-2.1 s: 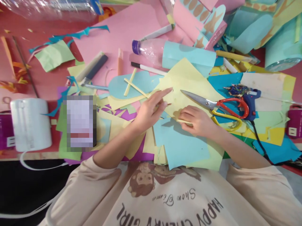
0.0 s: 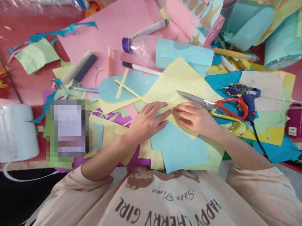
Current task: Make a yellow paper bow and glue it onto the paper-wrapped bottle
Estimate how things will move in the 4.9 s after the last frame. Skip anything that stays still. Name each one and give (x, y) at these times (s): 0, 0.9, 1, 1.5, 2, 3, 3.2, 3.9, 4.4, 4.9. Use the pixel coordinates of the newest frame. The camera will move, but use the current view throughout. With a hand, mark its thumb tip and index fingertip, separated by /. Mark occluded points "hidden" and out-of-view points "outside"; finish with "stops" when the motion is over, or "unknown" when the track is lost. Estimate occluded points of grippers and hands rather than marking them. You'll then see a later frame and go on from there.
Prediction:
white marker pen: (144, 69) (144, 69) (144, 69) (144, 69) (144, 69) (144, 69) (144, 69) (132, 66) (179, 99) (204, 90)
black marker cap: (127, 64) (127, 64) (127, 64) (127, 64) (127, 64) (127, 64) (127, 64) (126, 64) (170, 97) (197, 88)
short pale yellow paper strip: (176, 105) (174, 107) (174, 107) (174, 106) (174, 106) (174, 106) (175, 107) (174, 111) (174, 109) (176, 108)
left hand: (166, 120)/(173, 111) (167, 120)/(173, 110) (167, 121)/(173, 110) (167, 121)/(172, 110) (166, 121)/(173, 111) (169, 122)/(176, 119) (168, 121)/(175, 119) (169, 125)/(175, 118) stops
right hand: (177, 119)/(172, 117) (181, 123)/(176, 123) (182, 124)/(177, 124) (182, 124)/(177, 124) (182, 123)/(178, 123) (182, 124)/(177, 123) (187, 123)/(185, 126) (137, 63)/(134, 66) (175, 99)/(172, 98) (198, 92)/(195, 88)

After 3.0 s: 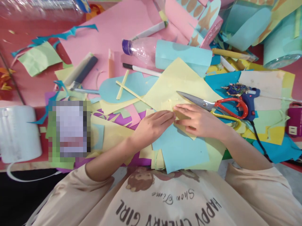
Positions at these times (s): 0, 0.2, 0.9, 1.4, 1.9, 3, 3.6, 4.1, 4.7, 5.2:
white marker pen: (145, 71) (145, 71) (132, 67) (179, 99) (203, 90) (203, 84) (195, 112) (192, 112) (192, 112) (194, 110)
black marker cap: (127, 66) (127, 66) (126, 66) (170, 97) (197, 88) hidden (195, 93) stops
right hand: (182, 124)/(177, 123) (187, 123)/(185, 126) (137, 64)/(135, 67) (175, 99)/(172, 98) (198, 92)/(195, 88) (190, 101)/(183, 99) (180, 109)/(181, 109) (178, 110)/(178, 112) (179, 109)/(179, 111) (180, 107)/(180, 109)

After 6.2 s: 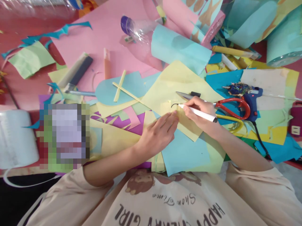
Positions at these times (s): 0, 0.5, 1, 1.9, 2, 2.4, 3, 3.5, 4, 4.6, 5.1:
white marker pen: (198, 113) (199, 113) (201, 113) (187, 112) (184, 113) (181, 115) (181, 114) (184, 112) (186, 112) (188, 112) (190, 112)
left hand: (168, 126)/(177, 119) (167, 126)/(177, 119) (168, 126)/(177, 120) (174, 130)/(177, 118) stops
right hand: (183, 108)/(187, 111) (182, 108)/(189, 112) (184, 108)/(190, 112) (179, 112)/(173, 107) (176, 114)/(173, 110) (174, 115)/(170, 114) (174, 115)/(170, 114) (177, 112)/(172, 110) (179, 111)/(175, 110) (180, 110)/(179, 112) (181, 110)/(182, 114)

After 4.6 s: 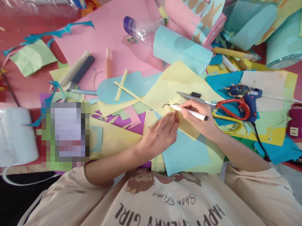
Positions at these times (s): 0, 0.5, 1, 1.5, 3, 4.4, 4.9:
white marker pen: (189, 112) (191, 112) (198, 112) (221, 86) (200, 103) (146, 77) (146, 77)
black marker cap: (196, 95) (196, 95) (196, 95) (196, 95) (167, 103) (130, 62) (130, 62)
short pale yellow paper strip: (176, 110) (176, 111) (176, 111) (176, 110) (177, 118) (176, 112) (176, 111)
left hand: (175, 129)/(177, 118) (175, 129)/(177, 118) (175, 130)/(177, 118) (174, 126)/(177, 119) (168, 105)/(163, 103) (130, 84)/(115, 66) (176, 115)/(180, 122)
right hand: (181, 110)/(179, 112) (182, 110)/(182, 113) (191, 107)/(189, 111) (201, 95)/(209, 91) (203, 97)/(194, 102) (175, 122)/(177, 118) (181, 127)/(179, 128)

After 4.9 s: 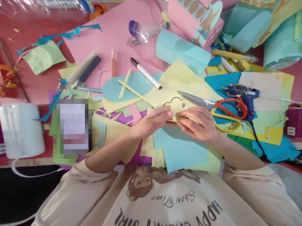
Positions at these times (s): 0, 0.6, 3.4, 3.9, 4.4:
scissors with red and yellow handles: (211, 105) (211, 105) hidden hidden (196, 128)
short pale yellow paper strip: (176, 108) (180, 117) (170, 108) stops
left hand: (176, 112)/(179, 119) (184, 126)/(189, 129) (171, 106)/(164, 120) (169, 106)/(166, 121) (172, 106)/(175, 122)
right hand: (181, 123)/(179, 124) (188, 105)/(191, 112) unknown

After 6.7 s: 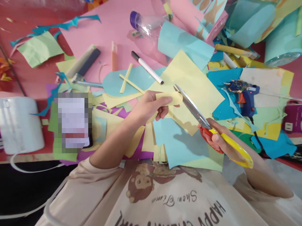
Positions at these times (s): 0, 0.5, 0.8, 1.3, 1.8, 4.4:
scissors with red and yellow handles: (204, 123) (204, 124) (204, 124) (204, 126) (209, 123) (196, 126)
short pale yellow paper strip: (170, 99) (168, 98) (168, 98) (165, 94) (152, 80) (146, 82)
left hand: (172, 100)/(176, 108) (170, 99)/(163, 114) (169, 99)/(161, 114) (167, 97)/(160, 108) (153, 86)/(150, 76) (173, 104)/(171, 80)
right hand: (211, 134)/(198, 130) (209, 135)/(198, 131) (209, 136)/(198, 132) (208, 136)/(199, 133) (214, 132)/(200, 128) (209, 135)/(186, 132)

